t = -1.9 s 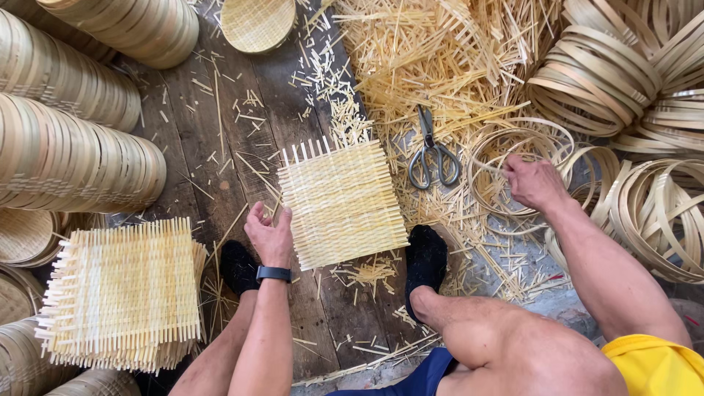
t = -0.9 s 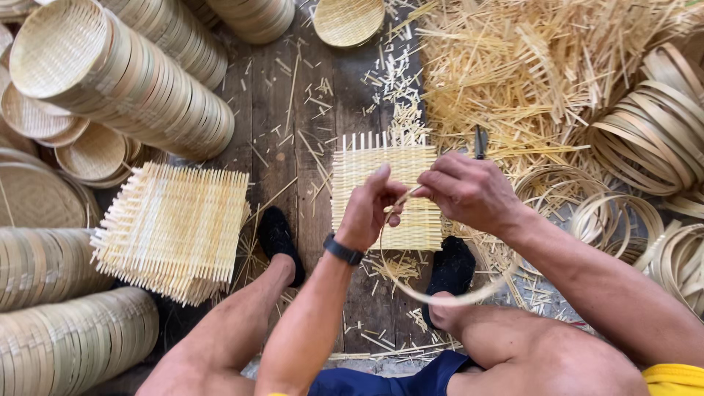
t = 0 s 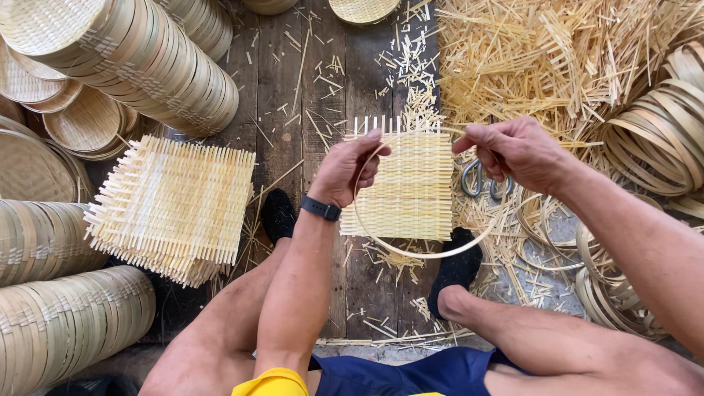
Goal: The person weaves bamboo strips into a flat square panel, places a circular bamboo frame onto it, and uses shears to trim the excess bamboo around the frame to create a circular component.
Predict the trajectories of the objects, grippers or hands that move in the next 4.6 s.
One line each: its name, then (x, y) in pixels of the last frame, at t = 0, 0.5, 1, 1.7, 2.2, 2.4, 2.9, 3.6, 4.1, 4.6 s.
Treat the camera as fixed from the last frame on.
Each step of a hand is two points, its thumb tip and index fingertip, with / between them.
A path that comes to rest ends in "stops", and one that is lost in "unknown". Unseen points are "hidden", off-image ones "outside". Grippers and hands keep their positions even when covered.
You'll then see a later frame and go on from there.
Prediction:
woven bamboo panel: (398, 184) (398, 184) (398, 184) (398, 184) (398, 184) (398, 184) (392, 170) (425, 164) (413, 172) (412, 169)
thin bamboo ring: (431, 190) (396, 168) (394, 183) (398, 180) (400, 183) (399, 185) (392, 184) (419, 175) (413, 170) (412, 169)
left hand: (372, 135)/(378, 154) (333, 129)/(335, 150) (350, 180)/(347, 173) (355, 182)/(347, 178) (358, 183)/(353, 181) (355, 184)/(351, 181) (353, 183)/(345, 175) (406, 134)/(402, 135) (409, 128)/(406, 131) (410, 126)/(404, 138)
right hand: (475, 131)/(464, 154) (461, 139)/(448, 159) (436, 179)/(439, 170) (440, 175)/(443, 168) (441, 179)/(447, 172) (441, 182)/(446, 175) (393, 200)/(410, 153) (383, 202)/(385, 173) (419, 128)/(426, 124) (431, 122)/(437, 138)

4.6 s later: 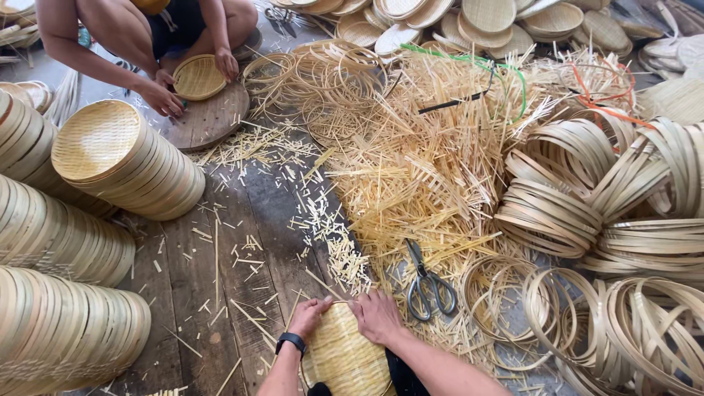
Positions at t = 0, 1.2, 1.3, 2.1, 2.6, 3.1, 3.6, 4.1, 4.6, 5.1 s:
woven bamboo panel: (349, 350) (340, 358) (359, 351) (322, 394) (325, 395) (329, 387) stops
dark metal shears: (424, 279) (424, 279) (424, 279) (404, 310) (395, 359) (383, 343) (375, 340) (379, 335) (382, 337) (380, 342)
round wooden mold with feet: hidden hidden hidden (319, 392) (324, 393) (330, 384) (340, 387) (336, 378) (336, 385) (336, 386)
left hand: (330, 297)/(329, 310) (333, 341)/(306, 342) (350, 379)/(335, 363) (342, 393)/(305, 375) outside/(307, 360) (352, 394)/(313, 357) outside/(331, 353) outside/(322, 350) outside/(339, 351) outside/(335, 351)
right hand: (348, 298)/(361, 306) (440, 293)/(456, 297) (452, 308)/(462, 304) (404, 342)/(406, 334) (397, 376)/(410, 348) (394, 353)/(407, 332) (388, 339)/(397, 330) (397, 331)/(404, 328) (400, 332)/(407, 329) (396, 341)/(405, 331)

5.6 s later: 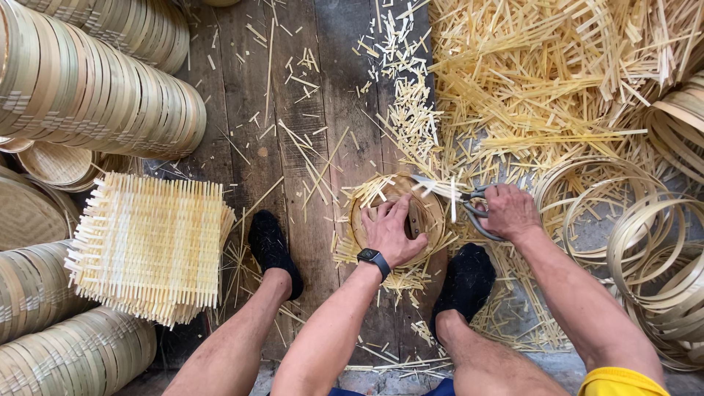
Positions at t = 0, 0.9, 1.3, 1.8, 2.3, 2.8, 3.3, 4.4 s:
woven bamboo panel: (396, 221) (393, 214) (399, 214) (414, 213) (417, 219) (403, 226) (405, 225) (409, 231)
dark metal shears: (464, 199) (464, 195) (466, 193) (472, 188) (466, 191) (471, 194) (477, 185) (516, 171)
round wooden mold with feet: (398, 220) (397, 213) (403, 214) (415, 218) (417, 220) (403, 226) (402, 225) (407, 232)
left hand: (423, 237)/(408, 190) (424, 227)/(382, 187) (421, 232)/(399, 186) (425, 239)/(433, 183) (445, 216)/(417, 181) (433, 237)/(428, 195) (423, 251)/(436, 212) (423, 182)/(413, 182)
right hand: (476, 205)/(494, 199) (477, 205)/(491, 190) (478, 201)/(490, 199) (477, 199)/(494, 185) (484, 205)/(487, 183) (491, 197)/(491, 190) (493, 191)/(502, 193) (445, 210)/(449, 212)

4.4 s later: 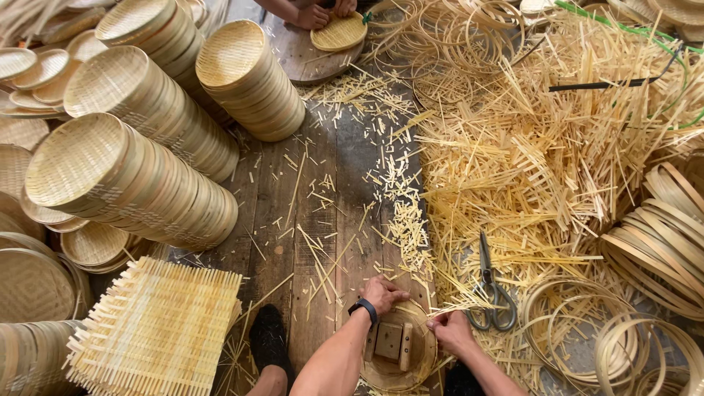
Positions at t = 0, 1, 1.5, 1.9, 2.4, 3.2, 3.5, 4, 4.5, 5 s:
woven bamboo panel: (396, 343) (393, 324) (390, 318) (388, 319) hidden hidden hidden hidden hidden hidden
dark metal shears: (488, 288) (477, 308) (445, 303) (461, 303) (481, 285) stops
round wooden mold with feet: (394, 343) (392, 326) (390, 320) (389, 322) (398, 343) (408, 330) (416, 332) (411, 326) (407, 324) (402, 323)
left hand: (408, 293)/(400, 293) (410, 333)/(373, 287) (414, 322)/(377, 287) (410, 335)/(384, 288) (379, 285)/(371, 294) (375, 293)/(368, 295) (381, 316)/(374, 318) (393, 330)/(386, 329) (394, 337)/(386, 333) (393, 336)/(384, 326)
right hand: (429, 322)/(433, 326) (468, 332)/(469, 323) (448, 318)/(472, 303) (476, 311)/(487, 312) (439, 317)/(443, 309) (445, 327)/(450, 329) (455, 330)/(458, 337) (450, 340)/(448, 348) (448, 338)/(446, 348) (446, 337)/(452, 329)

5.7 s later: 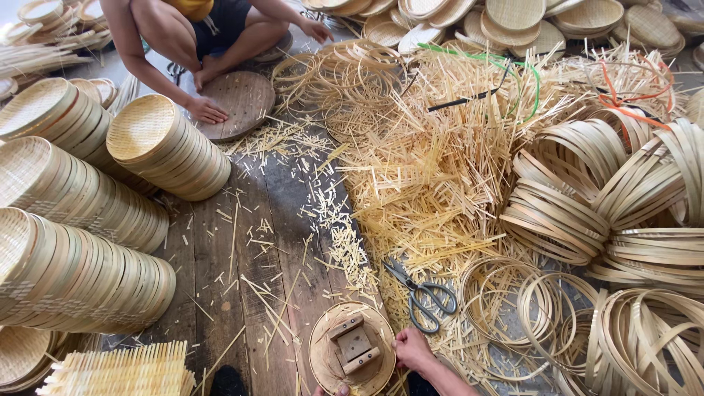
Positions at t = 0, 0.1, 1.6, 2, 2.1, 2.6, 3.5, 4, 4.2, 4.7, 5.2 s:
woven bamboo panel: hidden hidden (335, 345) (327, 362) (321, 334) (276, 154) stops
thin bamboo ring: hidden hidden (335, 345) (327, 362) (321, 334) (276, 154) stops
round wooden mold with feet: (352, 348) (351, 342) (372, 338) (401, 323) (404, 327) (365, 330) (345, 332) hidden hidden hidden hidden
woven bamboo panel: (121, 373) (121, 373) (121, 373) (121, 373) (121, 373) (121, 373) outside (342, 348) (341, 344) stops
left hand: (343, 369)/(333, 353) (335, 369)/(324, 347) (282, 332)/(297, 344) outside (297, 364)/(301, 362) (330, 331)/(338, 332) (128, 384)/(127, 389) outside/(364, 363) (347, 382)/(325, 344) (305, 359)/(294, 353) (305, 355)/(282, 349)
right hand: (393, 343)/(397, 343) (383, 333)/(399, 321) (384, 349)/(383, 321) (413, 335)/(414, 309) (416, 335)/(418, 312) (393, 317)/(373, 312) (400, 338)/(396, 337) (383, 335)/(387, 330) (375, 336)/(379, 325) (380, 336)/(390, 318) (425, 323)/(443, 300)

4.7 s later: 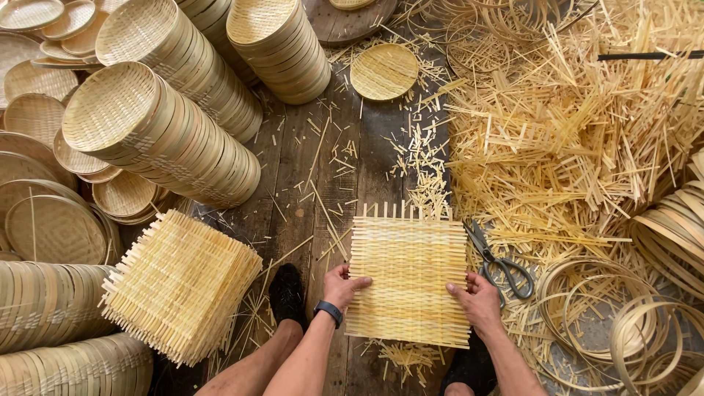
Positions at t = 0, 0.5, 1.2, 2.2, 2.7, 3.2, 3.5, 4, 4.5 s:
thin bamboo ring: hidden hidden (608, 292) (492, 353) (464, 337) (412, 264) (416, 271) (418, 296) (415, 254)
left hand: (369, 279)/(359, 270) (370, 276)/(349, 263) (340, 248)/(316, 239) (426, 243)/(436, 284) (403, 234)/(409, 271) (353, 212)/(361, 231) (353, 214)/(350, 234) (380, 231)/(366, 250) (351, 224)/(361, 242)
right hand: (448, 286)/(462, 274) (500, 291)/(529, 277) (576, 317)/(569, 316) (437, 299)/(445, 292) (409, 270)/(423, 263) (483, 227)/(477, 252) (478, 227)/(489, 258) (463, 235)/(484, 264) (486, 227)/(482, 252)

